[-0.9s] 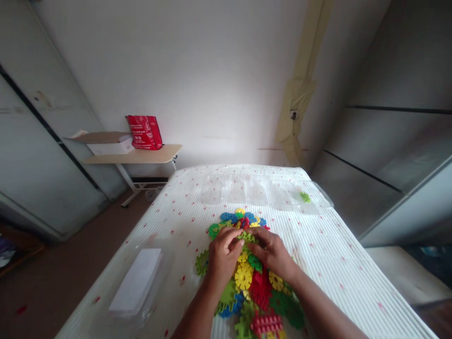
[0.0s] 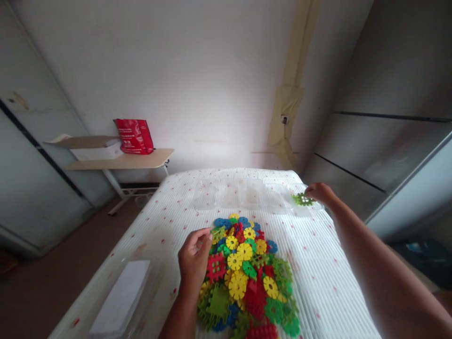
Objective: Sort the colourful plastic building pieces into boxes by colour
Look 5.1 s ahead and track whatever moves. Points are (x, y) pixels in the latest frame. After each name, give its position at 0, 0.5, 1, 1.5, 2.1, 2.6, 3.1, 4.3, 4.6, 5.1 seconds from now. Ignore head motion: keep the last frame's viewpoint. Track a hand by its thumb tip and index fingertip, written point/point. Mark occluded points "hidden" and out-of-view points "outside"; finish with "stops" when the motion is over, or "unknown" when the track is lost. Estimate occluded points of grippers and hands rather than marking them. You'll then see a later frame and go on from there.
light green lattice piece: (284, 213) (299, 203) stops
bunch of light green square pieces: (218, 301) (218, 301) (218, 301) (218, 301) (218, 301) (218, 301) (223, 294) (238, 255) (238, 254) (245, 253)
left hand: (211, 236)/(208, 231) (201, 239)/(205, 232) (213, 241)/(218, 230) (202, 235)/(206, 228) (192, 289)/(198, 270) (194, 296)/(199, 283) (208, 308)/(216, 287) (235, 251)/(235, 251) (231, 251)/(233, 251) (235, 256)/(238, 254)

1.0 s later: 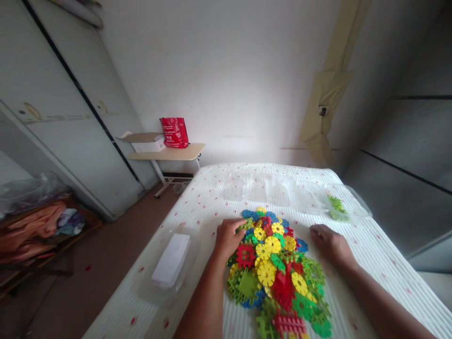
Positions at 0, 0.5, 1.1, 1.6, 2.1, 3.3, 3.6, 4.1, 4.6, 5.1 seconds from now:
bunch of light green square pieces: (247, 285) (247, 285) (247, 285) (247, 285) (250, 277) (267, 244) (267, 244) (274, 244) (275, 244) (339, 195)
left hand: (241, 229)/(247, 220) (232, 222)/(235, 216) (223, 266)/(228, 251) (227, 271)/(231, 262) (238, 285)/(246, 269) (266, 240)/(264, 241) (262, 240)/(263, 240) (265, 244)/(268, 244) (279, 256)/(276, 249) (258, 239)/(257, 236)
right hand: (313, 232)/(309, 232) (313, 232)/(309, 231) (312, 231)/(309, 231) (324, 265)/(313, 249) (318, 274)/(309, 252) (274, 257)/(264, 235) (275, 257)/(265, 235) (275, 252)/(271, 227) (276, 255)/(271, 229) (343, 199)/(338, 188)

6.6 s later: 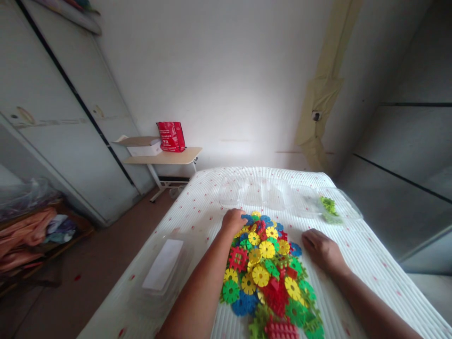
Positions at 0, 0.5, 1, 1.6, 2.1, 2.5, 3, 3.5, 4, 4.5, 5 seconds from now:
blue flower-shaped disc: (247, 218) (249, 217) (247, 218) (237, 206) (229, 198) stops
yellow flower-shaped disc: hidden hidden hidden hidden hidden hidden (284, 248) (285, 247) (292, 240) (307, 202) (303, 208)
left hand: (245, 220)/(246, 213) (248, 218)/(248, 211) (248, 222)/(249, 213) (233, 191)/(230, 184) (226, 230)/(228, 224) (219, 230)/(221, 227) (221, 233)/(222, 231) stops
right hand: (305, 238)/(304, 243) (305, 238)/(303, 241) (305, 237)/(303, 241) (305, 237)/(303, 242) (302, 234)/(296, 232) (266, 235)/(271, 228) (288, 237)/(280, 229) (284, 256)/(277, 246) (293, 240)/(287, 233) (306, 203)/(305, 198) (279, 252)/(269, 239)

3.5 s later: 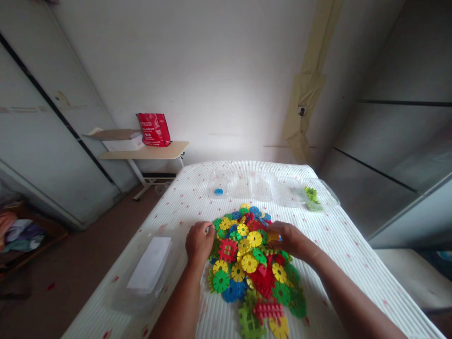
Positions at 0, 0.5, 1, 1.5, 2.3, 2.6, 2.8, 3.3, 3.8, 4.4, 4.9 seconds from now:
yellow flower-shaped disc: (273, 235) (279, 229) (292, 193) (289, 198) stops
green flower-shaped disc: (259, 256) (259, 256) (259, 256) (259, 256) (259, 256) (259, 256) (259, 256) (257, 254) (267, 209) (265, 193) (265, 193)
right hand: (272, 244)/(265, 235) (280, 228)/(274, 222) (292, 194)/(291, 189) (267, 241)/(258, 229) (270, 230)/(267, 228) (276, 225)/(271, 222) (270, 244)/(261, 240) (266, 260)/(248, 253) (268, 210)/(265, 211) (275, 205)/(272, 207) (293, 221)/(291, 221)

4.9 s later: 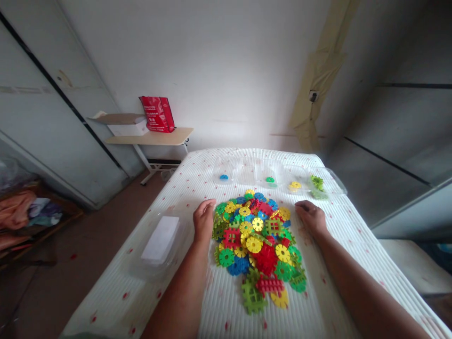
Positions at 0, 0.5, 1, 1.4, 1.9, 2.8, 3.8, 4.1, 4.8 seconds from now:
yellow flower-shaped disc: hidden hidden hidden hidden hidden hidden (241, 211) (242, 207) (277, 209)
pile of colourful plastic pieces: (257, 241) (255, 240) (252, 229) (252, 233) stops
left hand: (214, 203)/(216, 201) (260, 325)/(265, 259) (247, 239)/(246, 213) (234, 230)/(231, 213) (218, 209)/(221, 203) (239, 212)/(246, 203) (214, 207)/(219, 204) stops
right hand: (298, 207)/(296, 207) (292, 306)/(284, 252) (259, 226)/(254, 214) (268, 222)/(264, 211) (289, 211)/(286, 211) (288, 210)/(286, 211) (243, 215)/(240, 210) (246, 208)/(242, 210) (280, 211)/(274, 206)

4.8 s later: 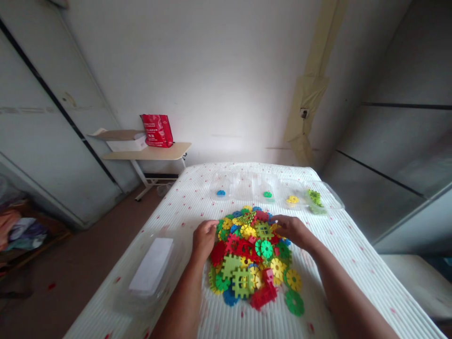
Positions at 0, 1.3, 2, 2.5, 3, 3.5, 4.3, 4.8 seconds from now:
yellow flower-shaped disc: (275, 227) (293, 198) stops
left hand: (213, 226)/(219, 223) (213, 227)/(219, 225) (214, 232)/(222, 224) (215, 232)/(223, 223) (215, 230)/(223, 224) (217, 222)/(219, 217) (209, 218)/(218, 210) (208, 218)/(217, 208)
right hand: (279, 229)/(272, 224) (291, 218)/(288, 219) (289, 224)/(286, 225) (244, 228)/(238, 222) (267, 239)/(261, 231) (285, 224)/(281, 221) (282, 226)/(278, 226) (282, 227)/(278, 226)

